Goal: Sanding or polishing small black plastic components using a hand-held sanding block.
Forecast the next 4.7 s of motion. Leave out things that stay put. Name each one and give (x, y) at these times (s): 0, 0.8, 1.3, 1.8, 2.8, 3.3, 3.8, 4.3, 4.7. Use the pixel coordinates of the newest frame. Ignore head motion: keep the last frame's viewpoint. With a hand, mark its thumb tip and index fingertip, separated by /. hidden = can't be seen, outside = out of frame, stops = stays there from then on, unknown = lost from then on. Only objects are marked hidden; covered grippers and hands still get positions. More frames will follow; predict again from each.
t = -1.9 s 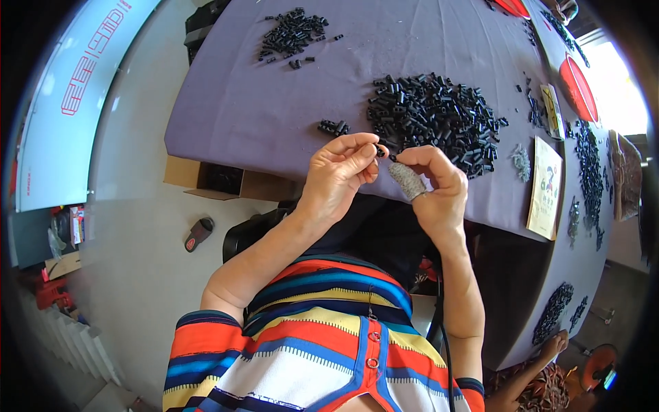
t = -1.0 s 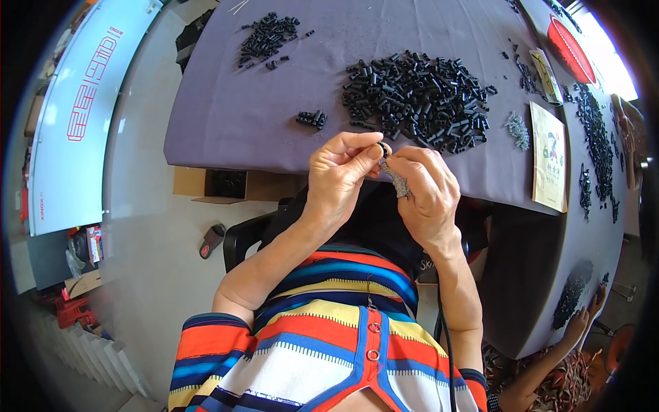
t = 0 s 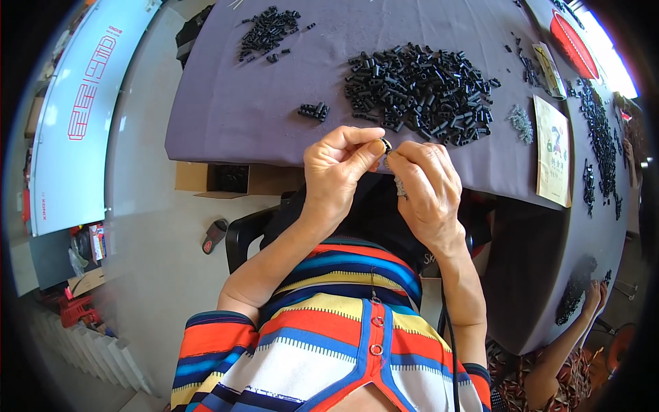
right hand: (401, 171)/(397, 159) (392, 164)/(400, 155) (388, 165)/(392, 155) (390, 165)/(393, 156) (390, 165)/(395, 156) (374, 163)/(385, 149) (394, 169)/(395, 157) (381, 161)/(394, 145) (373, 172)/(386, 132)

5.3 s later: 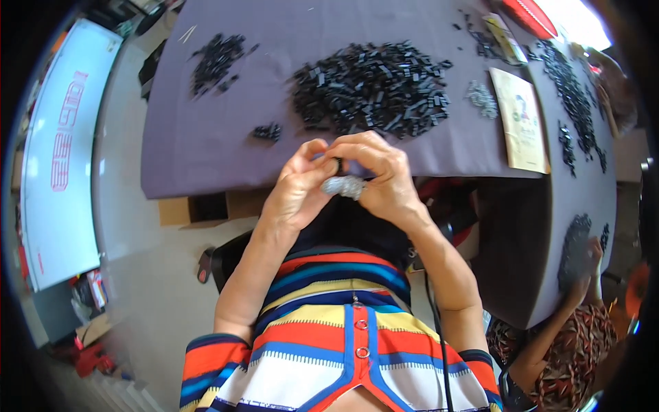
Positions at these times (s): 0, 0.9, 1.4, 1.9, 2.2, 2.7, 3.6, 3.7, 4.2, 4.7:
left hand: (327, 164)/(324, 142) (322, 156)/(321, 142) (320, 155)/(324, 138) (326, 157)/(317, 139) (267, 136)/(261, 130) (291, 121)/(277, 117) (287, 123)/(273, 124) (290, 124)/(275, 125) (294, 135)/(278, 136) (292, 144)/(275, 147)
right hand: (332, 183)/(334, 153) (326, 178)/(327, 144) (333, 175)/(329, 144) (329, 180)/(326, 150) (328, 177)/(327, 153) (345, 175)/(328, 160) (350, 173)/(332, 161) (352, 173)/(332, 161) (349, 173)/(331, 161) (346, 173)/(332, 162)

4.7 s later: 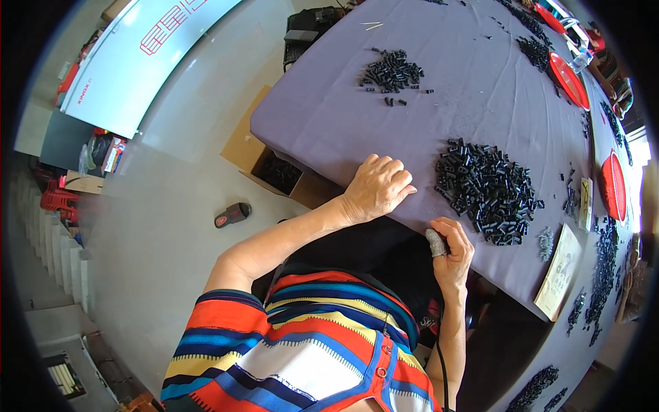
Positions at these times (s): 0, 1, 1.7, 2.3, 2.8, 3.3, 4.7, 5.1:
left hand: (413, 189)/(402, 183) (407, 221)/(402, 216) (326, 206)/(315, 199) (298, 190)/(301, 183) (291, 186)/(295, 180) (292, 188)/(295, 181) (293, 186)/(295, 180) (300, 189)/(303, 181)
right hand: (436, 238)/(435, 225) (445, 245)/(448, 237) (450, 245)/(452, 238) (438, 324)/(439, 314) (434, 327)/(423, 330) (430, 327)/(419, 328) (421, 322)/(406, 322) (424, 345)/(427, 329)

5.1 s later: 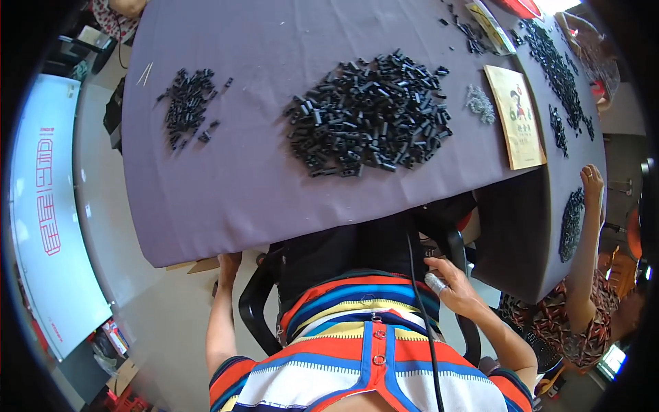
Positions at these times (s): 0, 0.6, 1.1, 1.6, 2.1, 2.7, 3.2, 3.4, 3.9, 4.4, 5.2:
small black plastic tube: hidden hidden hidden hidden hidden hidden (391, 172) (384, 173) (378, 175) (386, 179) (403, 164)
left hand: (236, 239)/(232, 232) (257, 257)/(253, 252) (309, 258)/(301, 249) (363, 239)/(359, 226) (369, 228)/(368, 218) (418, 191)/(425, 170) (395, 181)/(398, 165) (388, 182)/(391, 165) (378, 183)/(383, 163) (387, 184)/(389, 172) (400, 170)/(402, 155)
right hand: (436, 282)/(429, 265) (461, 93)/(453, 83) (447, 81)/(435, 70) (447, 80)/(443, 69) (456, 80)/(452, 67) (426, 182)/(424, 176) (474, 158)/(474, 147) (493, 143)/(490, 129) (479, 139)/(474, 128) (480, 138)/(470, 125) (469, 159)/(460, 143)

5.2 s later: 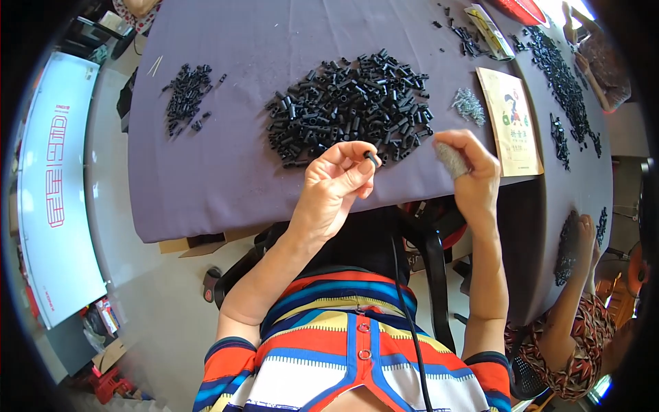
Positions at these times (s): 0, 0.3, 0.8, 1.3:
small black plastic tube: (371, 158) (368, 157) (371, 173) (363, 191)
left hand: (367, 163)/(371, 149) (362, 161)/(364, 141) (370, 182)/(370, 166) (356, 197)/(360, 186)
right hand: (450, 160)/(438, 141) (400, 184)/(392, 166) (392, 184)/(385, 166) (387, 200)/(372, 184)

